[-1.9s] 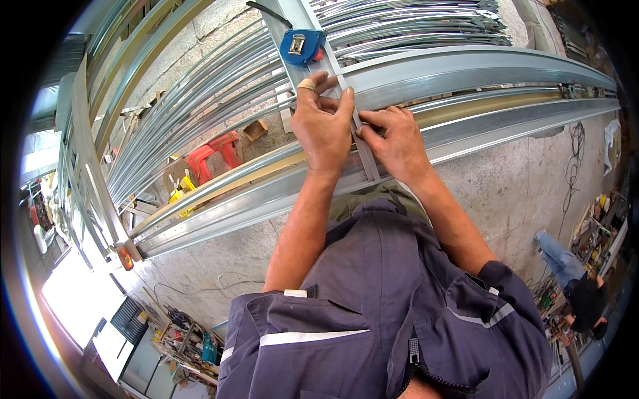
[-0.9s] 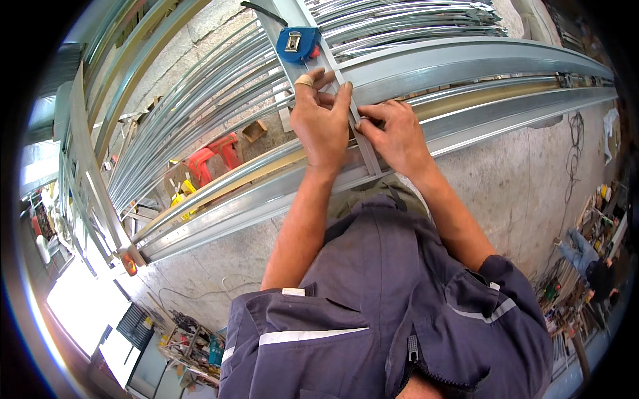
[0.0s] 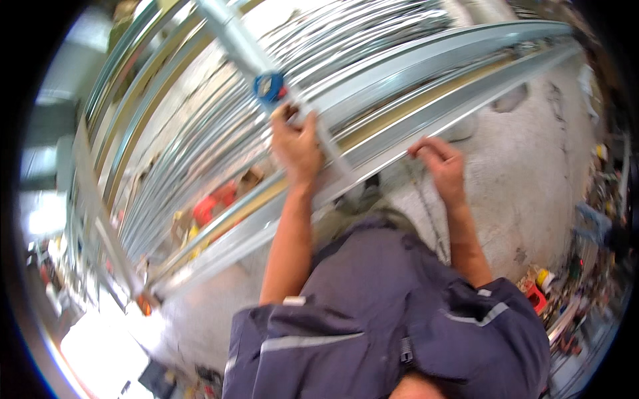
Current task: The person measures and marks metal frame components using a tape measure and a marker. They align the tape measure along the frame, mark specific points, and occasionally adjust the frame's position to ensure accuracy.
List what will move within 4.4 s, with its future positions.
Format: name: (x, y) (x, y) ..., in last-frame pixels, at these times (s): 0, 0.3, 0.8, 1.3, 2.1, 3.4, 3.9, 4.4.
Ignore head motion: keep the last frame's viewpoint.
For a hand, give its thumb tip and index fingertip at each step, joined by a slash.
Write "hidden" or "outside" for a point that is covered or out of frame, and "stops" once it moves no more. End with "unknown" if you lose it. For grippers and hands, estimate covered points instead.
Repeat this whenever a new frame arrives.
left hand: (312, 113)/(290, 106) (303, 110)/(290, 104) (290, 112)/(290, 105) (312, 115)/(295, 105) (315, 116)/(297, 106) (313, 116)/(296, 106) (300, 114)/(294, 107) (300, 113)/(288, 108)
right hand: (419, 149)/(412, 146) (426, 170)/(420, 165) (417, 201)/(414, 196) (415, 204)/(413, 200) (333, 150)/(336, 139) (332, 146)/(336, 137) (339, 133)/(341, 127) (338, 143)/(334, 132)

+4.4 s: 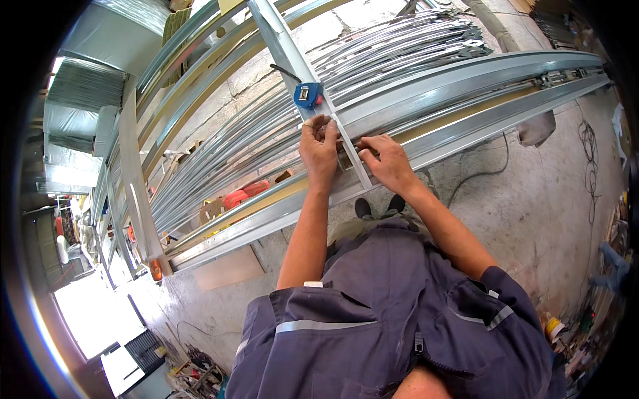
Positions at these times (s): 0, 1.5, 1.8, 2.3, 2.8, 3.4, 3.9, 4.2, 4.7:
left hand: (333, 122)/(324, 117) (343, 125)/(323, 115) (342, 127)/(323, 117) (337, 123)/(325, 110) (308, 109)/(299, 96) (328, 107)/(318, 78) (329, 105)/(316, 78) (329, 104)/(316, 79) (323, 104)/(312, 78)
right hand: (361, 153)/(360, 143) (357, 160)/(356, 150) (357, 162)/(355, 151) (349, 157)/(350, 149) (359, 146)/(360, 145) (362, 158)/(357, 151) (263, 276)/(235, 243) (286, 251)/(266, 232) (288, 250)/(288, 247)

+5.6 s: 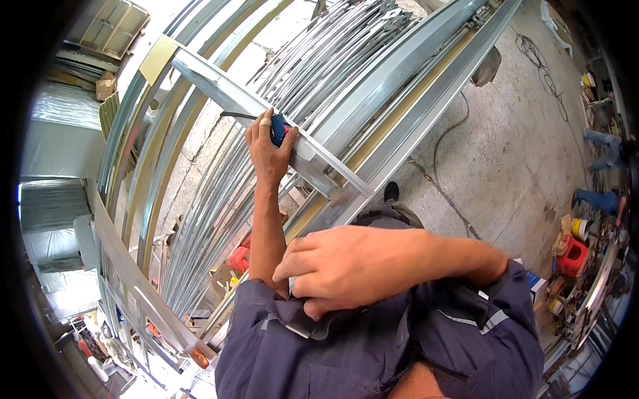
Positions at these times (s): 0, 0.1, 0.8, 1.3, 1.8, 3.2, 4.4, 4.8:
black marker: hidden hidden (382, 167) (422, 135) (460, 110) (346, 230) (231, 285) (224, 301)
left hand: (295, 130)/(270, 110) (289, 129)/(265, 111) (370, 196)/(371, 199) (413, 171)/(413, 187) (444, 171)/(449, 195) outside (232, 339)/(229, 329) (204, 352)/(192, 356)
right hand: (310, 305)/(304, 288) (318, 292)/(307, 276) (402, 131)/(381, 140) (413, 127)/(405, 154) (461, 73)/(463, 103) (336, 236)/(349, 244) (221, 286)/(237, 287) (215, 303)/(229, 301)

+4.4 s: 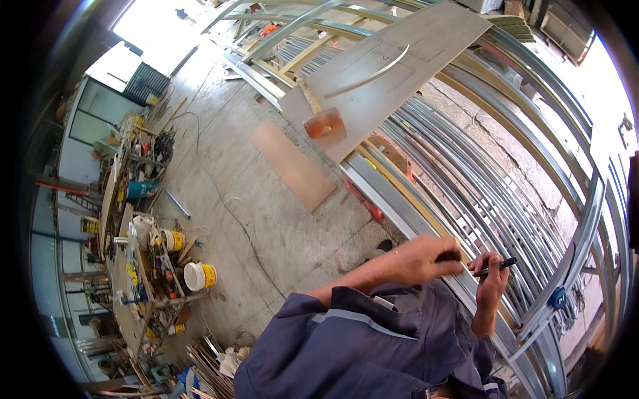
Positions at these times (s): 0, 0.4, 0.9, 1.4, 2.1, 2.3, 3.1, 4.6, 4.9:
black marker: (495, 266) (480, 252) (474, 249) (474, 265) (472, 261) (473, 264) (473, 257) (470, 256) (463, 244)
curved white strip: (371, 77) (371, 77) (371, 77) (380, 76) (389, 84) (383, 76) (411, 98) (383, 64) (423, 97)
orange-headed mallet: (323, 124) (328, 122) (334, 115) stops
left hand: (457, 270)/(456, 258) (341, 141)/(332, 118) (342, 125)/(333, 106) (344, 94)/(340, 90) (346, 94)/(343, 91) (344, 95)/(342, 92) (391, 98)/(392, 96) (360, 91)/(359, 86) (384, 150)/(386, 145)
right hand: (497, 254)/(481, 262) (479, 238)/(465, 245) (475, 234)/(460, 241) (477, 249)/(461, 255) (474, 245)/(459, 251) (474, 250)/(460, 255) (475, 243)/(460, 248) (468, 240)/(454, 246) (459, 228)/(443, 240)

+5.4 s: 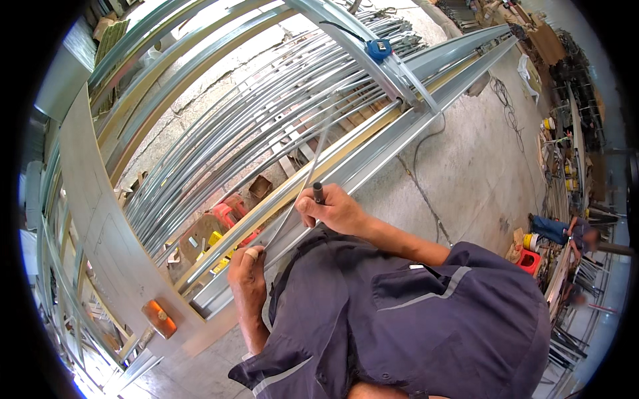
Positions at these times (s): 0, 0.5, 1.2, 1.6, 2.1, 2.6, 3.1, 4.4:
black marker: (318, 196) (337, 190) (323, 191) (352, 183) (383, 170) (454, 158) (501, 170) (493, 99)
curved white strip: (308, 178) (307, 222) (275, 252) (283, 247) (302, 230) stops
left hand: (261, 256)/(260, 251) (252, 263)/(253, 257) (177, 320)/(169, 321) (153, 320)/(149, 318) (275, 300)/(274, 285) (431, 259)/(430, 232) (460, 207)/(451, 204) (463, 116)/(454, 117)
right hand: (298, 201)/(303, 217) (315, 194)/(320, 212) (302, 195)/(308, 210) (329, 183)/(330, 198) (364, 168)/(359, 181) (444, 152)/(436, 164) (495, 161)/(488, 168) (492, 93)/(480, 94)

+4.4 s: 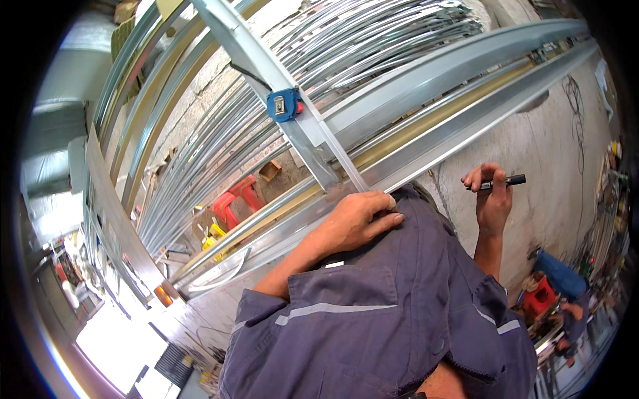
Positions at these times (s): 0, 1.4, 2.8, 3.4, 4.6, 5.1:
blue tape measure: (284, 105) (284, 105) (291, 103) (363, 251) (432, 238) (426, 224)
black marker: (501, 183) (491, 102) (470, 91) (367, 139) (353, 112) (324, 91)
left hand: (400, 221)/(392, 213) (438, 201)/(432, 197) (303, 105)/(282, 84) (341, 265)/(330, 203) (418, 225)/(418, 215) (402, 211)/(405, 207)
right hand: (504, 171)/(481, 165) (497, 86)/(475, 97) (452, 92)/(441, 90) (368, 169)/(356, 166) (373, 133)/(367, 131) (333, 110)/(330, 105)

